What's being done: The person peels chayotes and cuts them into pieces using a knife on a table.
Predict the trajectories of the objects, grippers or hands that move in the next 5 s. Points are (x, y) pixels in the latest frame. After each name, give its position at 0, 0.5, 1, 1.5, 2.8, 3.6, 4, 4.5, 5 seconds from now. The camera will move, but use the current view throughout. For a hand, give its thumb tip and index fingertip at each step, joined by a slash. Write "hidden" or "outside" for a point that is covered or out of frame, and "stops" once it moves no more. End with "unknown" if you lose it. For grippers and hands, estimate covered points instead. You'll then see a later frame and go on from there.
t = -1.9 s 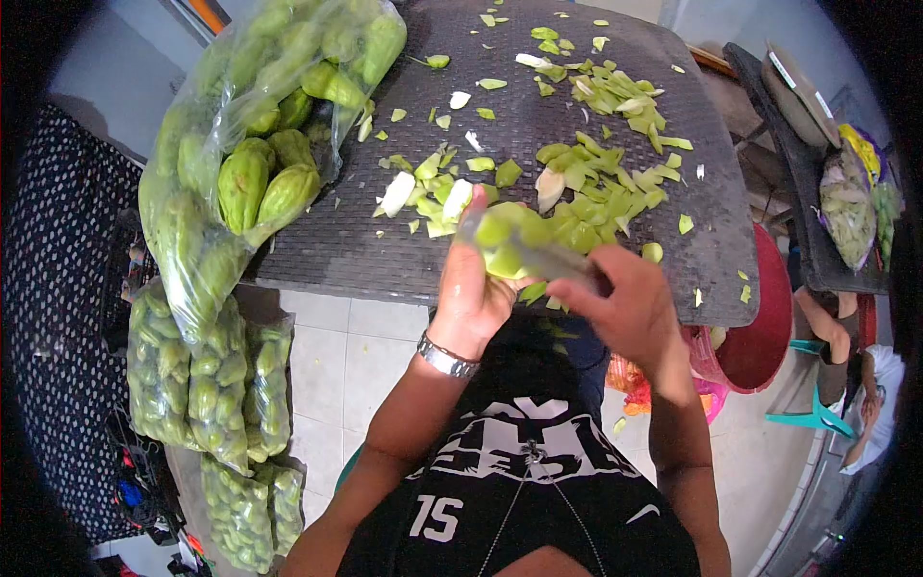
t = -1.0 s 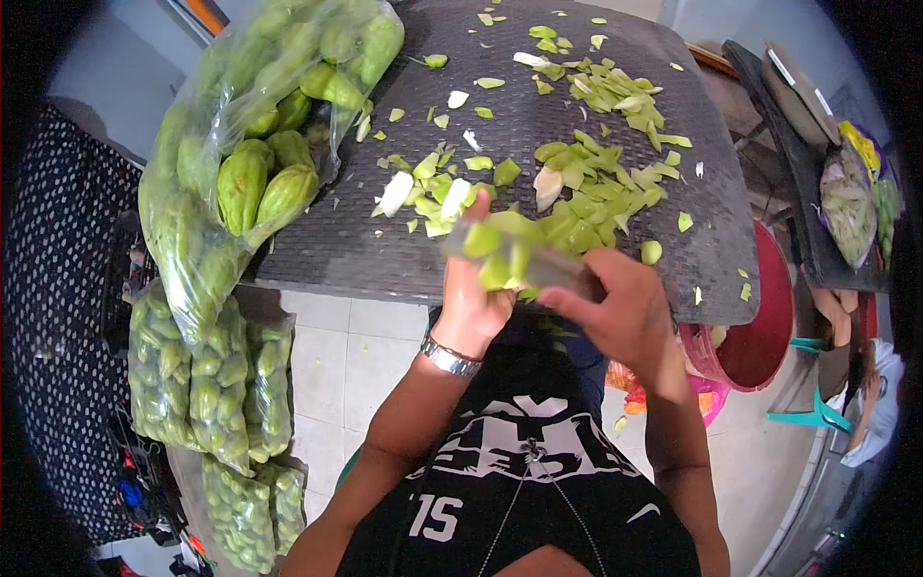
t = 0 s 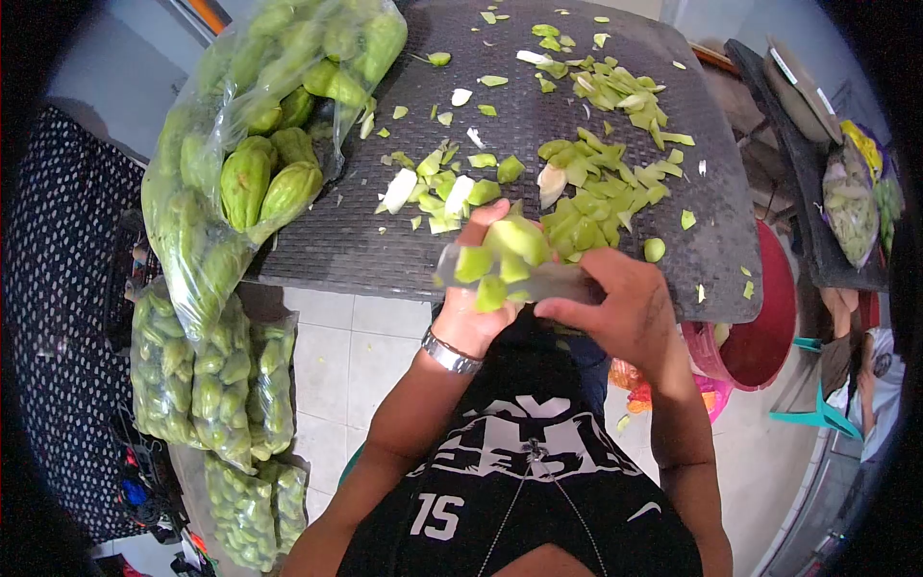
peeled chayote: (515, 248) (517, 252) (531, 329) (440, 250) (406, 242) (405, 241) (407, 241) (405, 240) (404, 228)
large black-handled knife: (548, 283) (550, 283) (617, 240) (641, 235) (630, 230) stops
left hand: (486, 199)/(531, 227) (480, 209)/(518, 211) (564, 319)/(583, 240) (439, 208)/(448, 175) (370, 199)/(430, 182) (371, 199)/(427, 186) (371, 198)/(428, 187) (368, 200)/(425, 187) (365, 203)/(417, 192)
right hand: (543, 306)/(593, 286) (555, 305)/(598, 289) (613, 265)/(645, 243) (653, 270)/(674, 232) (561, 341)/(540, 320) (552, 343)/(548, 324) (569, 353)/(554, 341) (570, 355)/(552, 346) (573, 361)/(565, 345)

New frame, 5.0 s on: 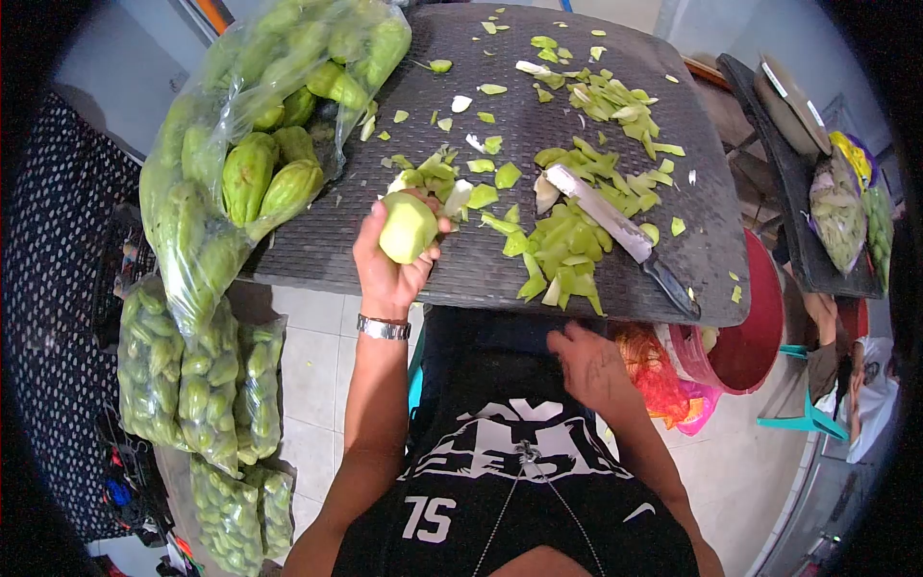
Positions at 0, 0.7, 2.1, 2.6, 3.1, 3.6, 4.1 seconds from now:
peeled chayote: (407, 226) (432, 247) (392, 261) (394, 248) (380, 256) (385, 254) (373, 265)
large black-handled knife: (625, 232) (621, 230) (627, 213) (604, 226) (601, 201) (642, 280) (553, 251)
pile of green chayote peels: (577, 219) (577, 219) (591, 178) (607, 117) stops
left hand: (370, 201)/(420, 193) (390, 199)/(437, 207) (360, 235)/(410, 212) (357, 225)/(405, 200) (335, 247)/(375, 210) (342, 246)/(385, 209) (330, 259)/(372, 221)
right hand: (566, 362)/(559, 346) (652, 285)/(664, 249) (658, 233)/(671, 226) (643, 245)/(654, 236) (631, 218)/(643, 213) (672, 289)/(687, 281) (598, 260)/(610, 250)

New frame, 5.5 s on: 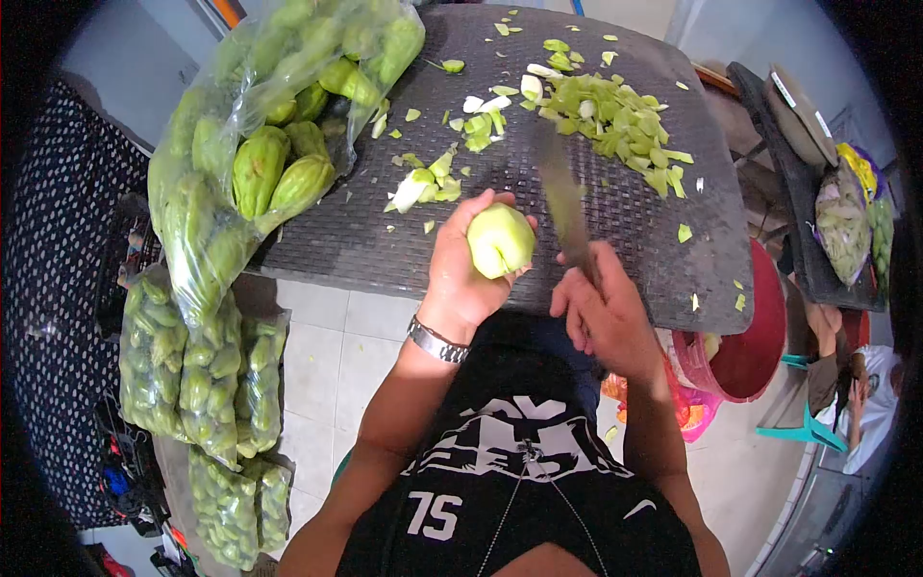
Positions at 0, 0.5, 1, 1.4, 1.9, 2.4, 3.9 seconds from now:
peeled chayote: (500, 241) (550, 241) (535, 242) (535, 243) (532, 250) (531, 257) (523, 264)
large black-handled knife: (570, 224) (601, 232) (556, 260) (551, 262) (545, 271) (545, 281) (515, 289)
left hand: (481, 191)/(509, 200) (533, 206)/(550, 219) (506, 193)/(538, 206) (510, 196)/(537, 205) (504, 203)/(531, 212) (489, 215)/(533, 214) (486, 225)/(526, 222)
right hand: (562, 279)/(563, 265) (564, 261)/(580, 248) (570, 275)/(571, 239) (565, 276)/(570, 236) (553, 280)/(565, 235) (550, 293)/(568, 226) (531, 320)/(561, 228)

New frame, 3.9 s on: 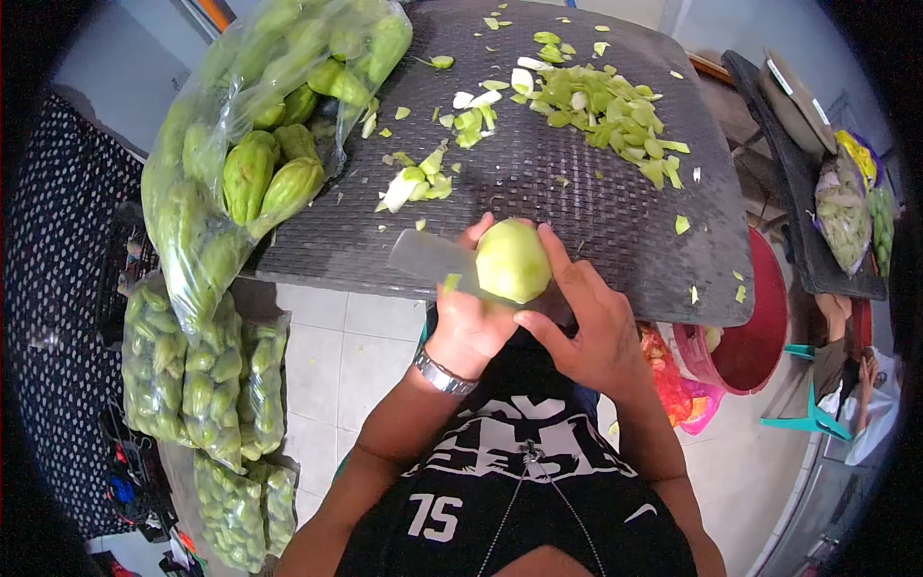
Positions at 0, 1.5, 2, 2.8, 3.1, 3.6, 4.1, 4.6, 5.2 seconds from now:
peeled chayote: (513, 261) (511, 249) (530, 250) (521, 250) (503, 230) (500, 219) (487, 239) (474, 231) (500, 237)
large black-handled knife: (505, 287) (516, 264) (533, 258) (529, 268) (523, 253) (512, 230) (513, 249) (483, 232) (513, 226)
left hand: (475, 223)/(516, 219) (553, 247)/(524, 221) (558, 241)/(538, 220) (552, 260)/(532, 222) (527, 224)/(505, 199) (522, 218)/(495, 191) (492, 224)/(495, 198) (469, 215)/(476, 199) (514, 220)/(515, 211)
right hand: (522, 319)/(550, 224) (534, 302)/(548, 236) (550, 297)/(567, 226) (544, 313)/(585, 226) (539, 296)/(588, 274) (527, 271)/(575, 272) (540, 285)/(572, 253) (508, 282)/(538, 249) (536, 266)/(559, 238)

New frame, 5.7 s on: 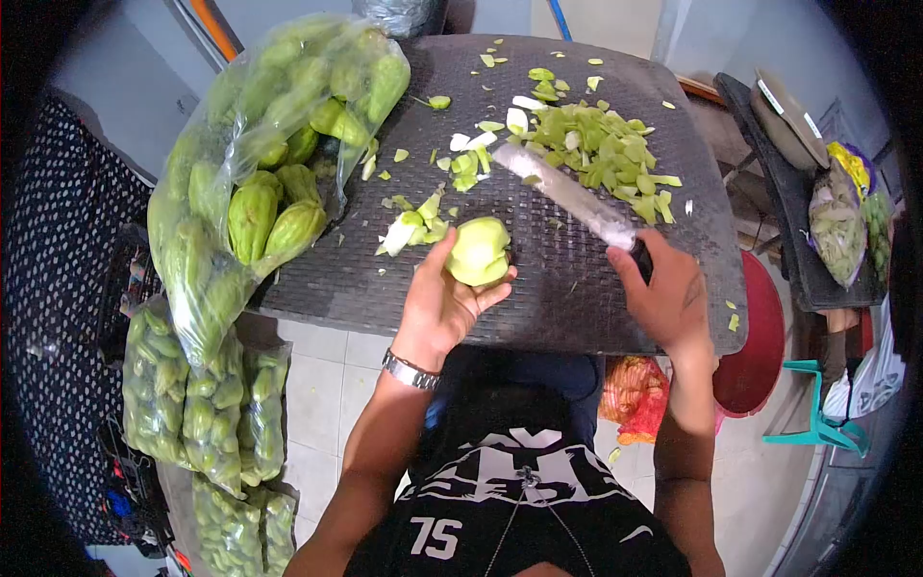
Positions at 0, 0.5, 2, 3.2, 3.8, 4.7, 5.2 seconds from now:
peeled chayote: (479, 252) (471, 282) (489, 308) (519, 340) (469, 294) (458, 298) (475, 313)
large black-handled knife: (597, 216) (633, 242) (563, 288) (593, 244) (612, 262) (597, 295) (594, 305)
left hand: (462, 233)/(494, 238) (466, 265)/(486, 260) (514, 312)/(519, 283) (552, 368)/(543, 326) (457, 274)/(483, 273) (429, 258)/(478, 256) (457, 270)/(518, 272)
right hand: (619, 251)/(640, 251) (588, 293)/(589, 288) (573, 324)/(578, 303) (611, 272)/(622, 253) (602, 272)/(609, 243) (594, 296)/(609, 231) (604, 306)/(564, 286)

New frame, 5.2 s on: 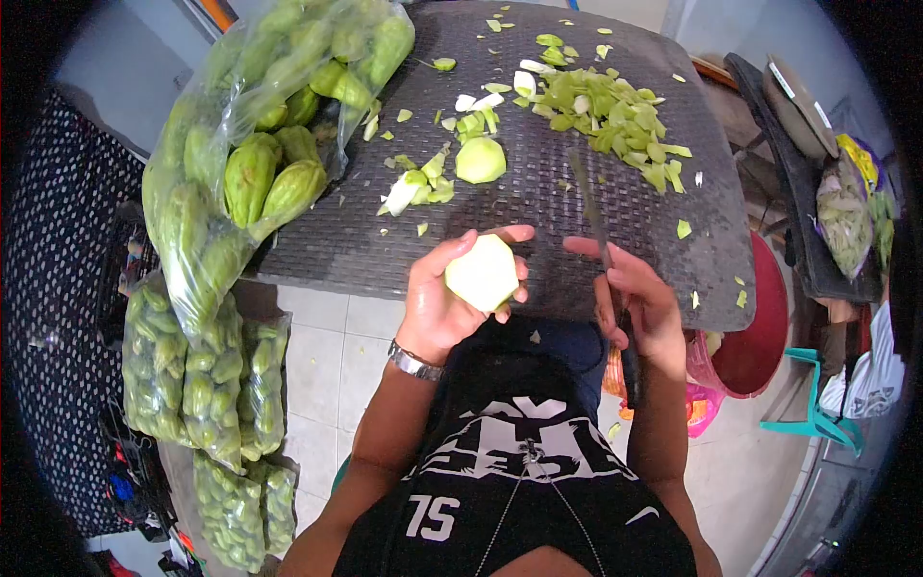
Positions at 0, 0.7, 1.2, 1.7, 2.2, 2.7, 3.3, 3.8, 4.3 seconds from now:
peeled chayote: (482, 273) (497, 258) (487, 234) (486, 238) (492, 242) (488, 242) (502, 234) (494, 236) (496, 240)
large black-handled knife: (607, 267) (591, 275) (572, 315) (564, 321) (557, 322) (555, 324) (599, 295) (557, 323) (564, 326)
left hand: (464, 227)/(527, 231) (474, 210)/(535, 222) (457, 194)/(503, 198) (460, 198)/(494, 200) (461, 201)/(509, 207) (447, 202)/(506, 208) (466, 197)/(514, 198) (469, 198)/(500, 205) (475, 205)/(504, 211)
right hand: (619, 267)/(575, 248) (591, 282)/(584, 268) (569, 331)/(576, 263) (562, 336)/(570, 269) (555, 342)/(558, 277) (552, 339)/(545, 278) (602, 295)/(585, 252) (557, 349)/(548, 302) (563, 349)/(557, 302)

